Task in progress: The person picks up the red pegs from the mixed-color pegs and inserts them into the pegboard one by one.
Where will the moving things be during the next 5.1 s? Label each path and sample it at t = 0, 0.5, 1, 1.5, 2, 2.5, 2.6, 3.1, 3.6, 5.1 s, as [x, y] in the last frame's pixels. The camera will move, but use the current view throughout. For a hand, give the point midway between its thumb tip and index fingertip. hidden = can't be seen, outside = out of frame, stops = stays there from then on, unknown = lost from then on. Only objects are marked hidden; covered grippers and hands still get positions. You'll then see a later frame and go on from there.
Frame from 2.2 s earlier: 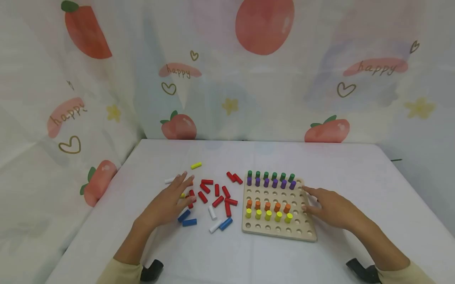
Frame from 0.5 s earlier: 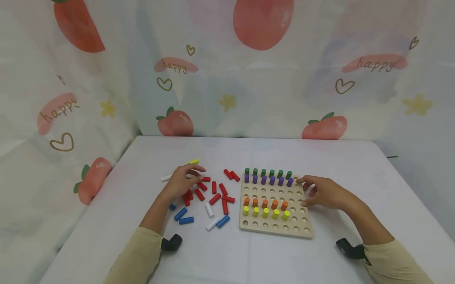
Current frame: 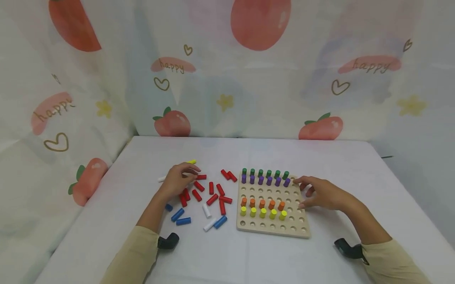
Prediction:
red cylindrical peg: [201, 177] [199, 176] [198, 175] [198, 175] [194, 173] [194, 174] [194, 174] [196, 173] [202, 175] [234, 176]
left hand: [207, 173] [205, 176] [204, 177] [202, 177] [201, 171] [203, 173] [203, 174] [206, 174] [212, 176] [243, 176]

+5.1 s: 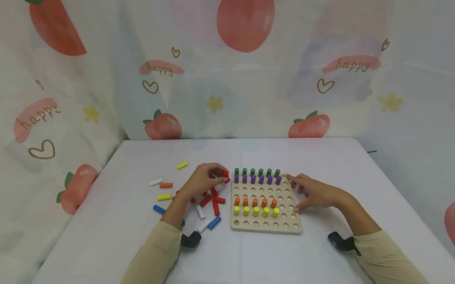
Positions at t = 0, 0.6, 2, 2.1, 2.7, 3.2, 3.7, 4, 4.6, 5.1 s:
red cylindrical peg: [226, 176] [232, 180] [236, 183] stops
left hand: [235, 176] [242, 181] [246, 183] [246, 183] [246, 183] [246, 184] [246, 185] [246, 185] [244, 183] [236, 178]

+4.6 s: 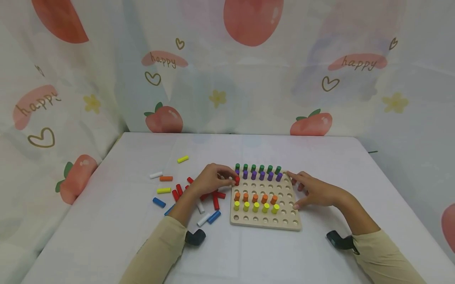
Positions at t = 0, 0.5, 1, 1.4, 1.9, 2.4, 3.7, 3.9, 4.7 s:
left hand: [245, 179] [237, 174] [226, 170] [220, 171] [205, 169] [198, 174] [198, 176] [198, 173] [196, 172]

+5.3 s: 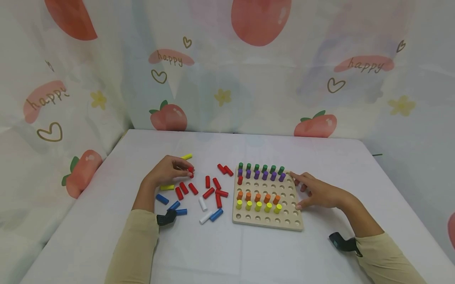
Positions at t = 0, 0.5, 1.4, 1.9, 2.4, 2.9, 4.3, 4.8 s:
red cylindrical peg: [191, 172] [191, 170] [201, 168] [208, 166] [212, 166] [221, 166] [234, 167] [241, 170]
left hand: [200, 171] [201, 169] [211, 166] [217, 166] [222, 166] [232, 165] [244, 165] [251, 169]

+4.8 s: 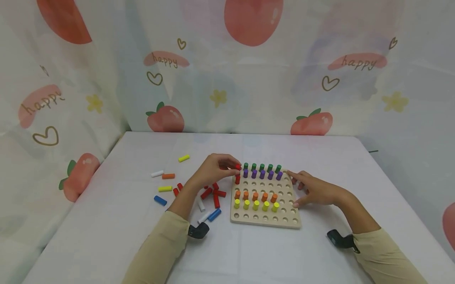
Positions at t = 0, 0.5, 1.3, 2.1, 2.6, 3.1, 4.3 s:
red cylindrical peg: [237, 170] [242, 172] [247, 177] stops
left hand: [247, 168] [252, 171] [257, 177] [256, 179] [256, 180] [256, 179] [251, 173]

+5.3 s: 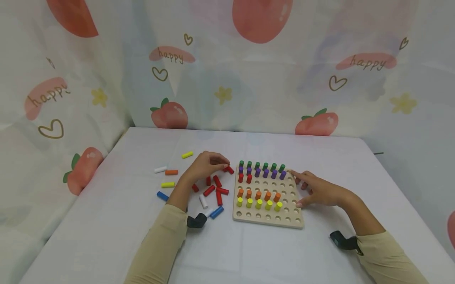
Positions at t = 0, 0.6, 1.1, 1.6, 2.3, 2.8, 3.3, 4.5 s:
red cylindrical peg: [225, 168] [216, 167] [209, 166] stops
left hand: [237, 164] [228, 163] [218, 159] [217, 163] [212, 164] [212, 165] [212, 164] [217, 162]

